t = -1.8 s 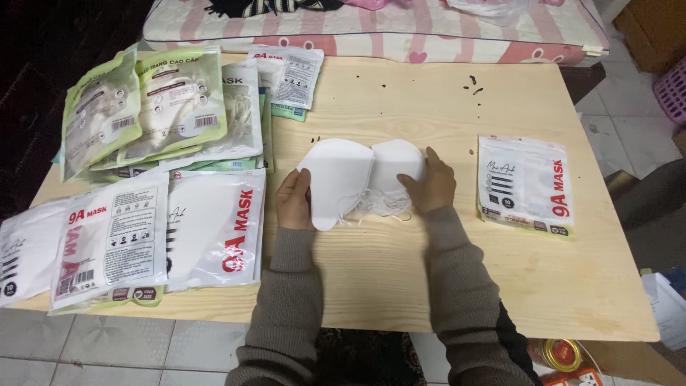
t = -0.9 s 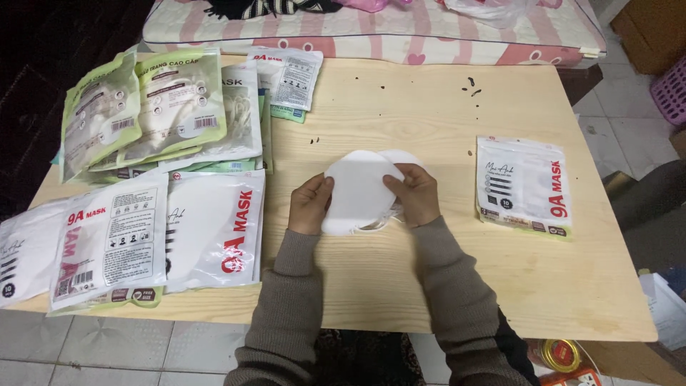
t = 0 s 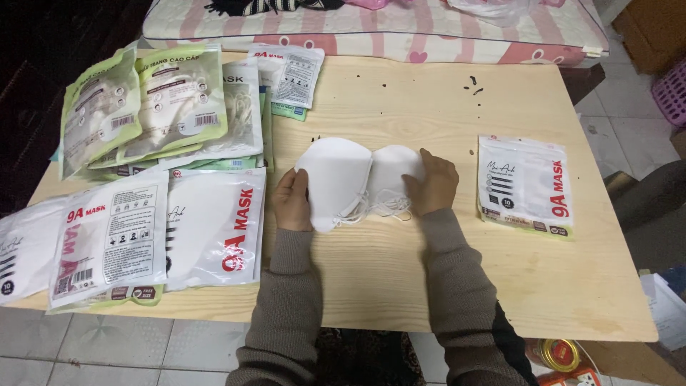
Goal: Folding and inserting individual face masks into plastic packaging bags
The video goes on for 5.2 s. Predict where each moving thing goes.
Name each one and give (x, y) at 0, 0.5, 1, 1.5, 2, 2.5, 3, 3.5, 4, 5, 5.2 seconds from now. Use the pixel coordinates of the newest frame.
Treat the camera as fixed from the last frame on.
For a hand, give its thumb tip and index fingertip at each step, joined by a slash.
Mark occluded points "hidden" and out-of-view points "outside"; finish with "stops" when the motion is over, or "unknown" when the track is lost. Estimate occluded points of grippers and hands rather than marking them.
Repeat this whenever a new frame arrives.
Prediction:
stack of white face masks: (337, 181) (336, 204) (351, 193) (338, 181) (333, 180) (350, 204) (332, 178) (333, 178) (330, 177) (353, 193) (345, 189)
white face mask: (396, 175) (369, 189) (356, 188) (339, 179) (334, 178) hidden hidden hidden hidden hidden hidden
white face mask: hidden hidden (396, 172) (397, 174) (405, 169) (360, 195) (332, 176) (333, 176) (331, 175) hidden hidden
white face mask: hidden hidden hidden hidden hidden (395, 167) (395, 167) (393, 174) (400, 165) (355, 188) (345, 185)
left hand: (301, 171)/(304, 165) (320, 175)/(324, 168) (327, 178)/(329, 169) (306, 170)/(307, 164) (305, 172)/(305, 163) (336, 179)/(338, 171) (300, 169)/(300, 162) (299, 170)/(298, 164) (307, 174)/(303, 164) (328, 176)/(327, 166) (315, 174)/(316, 166)
right hand: (407, 174)/(422, 150) (405, 167)/(410, 161) (395, 168)/(399, 164) (409, 179)/(426, 154) (447, 160)/(456, 155) (390, 176)/(397, 170) (407, 179)/(429, 159) (417, 171)/(423, 158) (441, 160)/(446, 154) (408, 169)/(410, 165) (405, 183)/(428, 168)

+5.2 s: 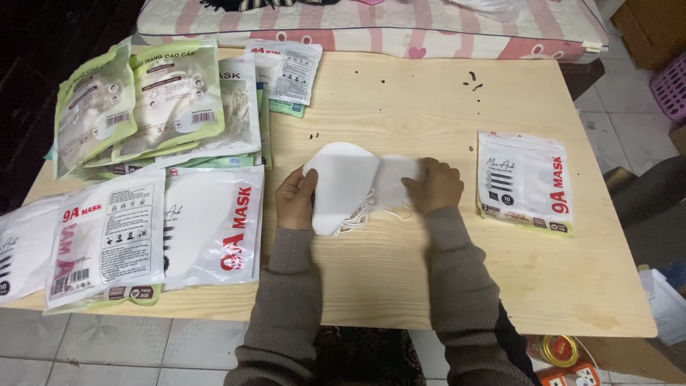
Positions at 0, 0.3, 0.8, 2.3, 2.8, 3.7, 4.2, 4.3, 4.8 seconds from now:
stack of white face masks: (342, 187) (341, 187) (354, 197) (350, 180) (358, 197) (364, 165) (336, 203) stops
white face mask: (397, 180) (397, 181) (367, 188) hidden hidden hidden hidden hidden hidden
left hand: (312, 172)/(313, 164) (314, 170)/(315, 163) (329, 174)/(331, 166) (346, 139)/(357, 136) (352, 181)/(351, 172) (323, 167)/(319, 158) (320, 167)/(337, 175) (319, 167)/(336, 174) (319, 165)/(341, 180)
right hand: (403, 180)/(426, 165) (410, 178)/(417, 172) (386, 173)/(393, 167) (365, 196)/(370, 173) (377, 175)/(373, 165) (369, 190)/(379, 172) (348, 214)/(351, 194) (352, 212)/(354, 193) (353, 217)/(351, 194)

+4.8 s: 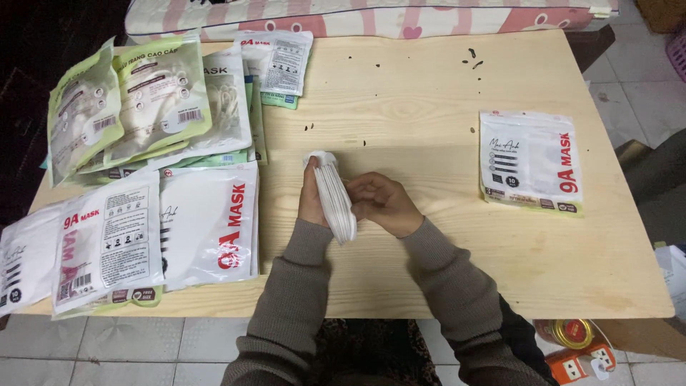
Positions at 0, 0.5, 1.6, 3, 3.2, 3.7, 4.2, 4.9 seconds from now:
left hand: (314, 158)/(339, 172) (317, 159)/(331, 166) (317, 157)/(335, 161) (319, 158)/(333, 155) (319, 157)/(337, 157) (317, 157)/(330, 157) stops
right hand: (352, 210)/(348, 187) (354, 201)/(348, 182) (352, 206)/(346, 178) (351, 203)/(346, 167) (354, 196)/(347, 167) (350, 200)/(345, 177) stops

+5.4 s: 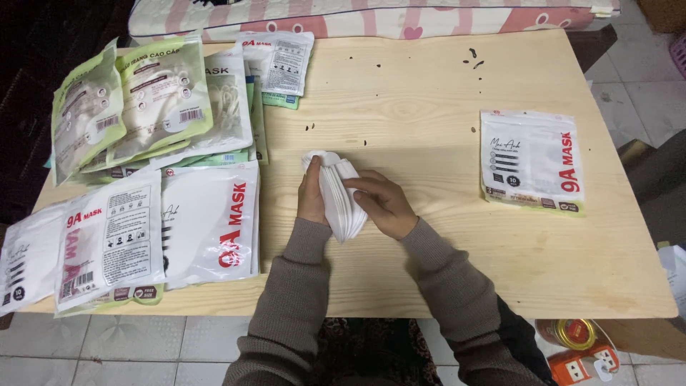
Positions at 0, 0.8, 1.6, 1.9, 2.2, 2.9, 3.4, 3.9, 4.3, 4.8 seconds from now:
stack of white face masks: (340, 196) (341, 196) (340, 195) (336, 186) (347, 163) (347, 161) (331, 156) (332, 178) (489, 243) (517, 266)
white 9A MASK bag: (531, 157) (531, 157) (531, 157) (531, 157) (531, 157) (531, 157) (522, 152) (430, 208) (404, 208) (368, 209)
left hand: (321, 156)/(330, 156) (323, 155)/(327, 153) (320, 156)/(326, 156) (328, 151)/(299, 158) (332, 159)/(315, 147) (355, 184)/(345, 174) (339, 170)/(334, 170) (345, 193)/(333, 189) (428, 273)/(415, 230) (320, 251)/(337, 234)
right hand: (359, 192)/(347, 180) (345, 206)/(342, 180) (350, 206)/(346, 174) (343, 217)/(356, 156) (372, 174)/(381, 153) (511, 195)/(511, 170) (513, 177)/(514, 171) (369, 247)/(366, 218) (498, 252)/(516, 231) (535, 273)/(538, 254)

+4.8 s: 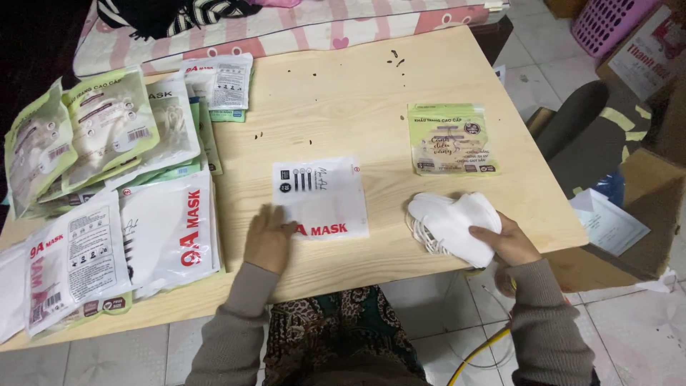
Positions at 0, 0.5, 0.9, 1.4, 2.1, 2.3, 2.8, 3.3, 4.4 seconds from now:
stack of white face masks: (454, 226) (452, 225) (451, 227) (376, 237) (381, 225) (369, 223) (352, 224) (356, 219) (283, 268)
white 9A MASK bag: (319, 198) (319, 199) (313, 199) (326, 200) (332, 201) (330, 199) (331, 220) (351, 217) (274, 274)
left hand: (282, 243)/(296, 226) (381, 210)/(343, 178) (351, 216)/(342, 195) (345, 214)/(340, 210) (347, 225)/(346, 208) (350, 222)/(347, 204) (360, 236)/(361, 215) (389, 255)/(384, 229) (232, 262)/(197, 242)
right hand: (468, 229)/(470, 213) (466, 229)/(469, 209) (467, 230)/(470, 209) (393, 234)/(389, 213) (386, 232)/(387, 206) (383, 228)/(384, 209) (363, 235)/(368, 218) (359, 249)/(357, 240) (307, 264)/(304, 246)

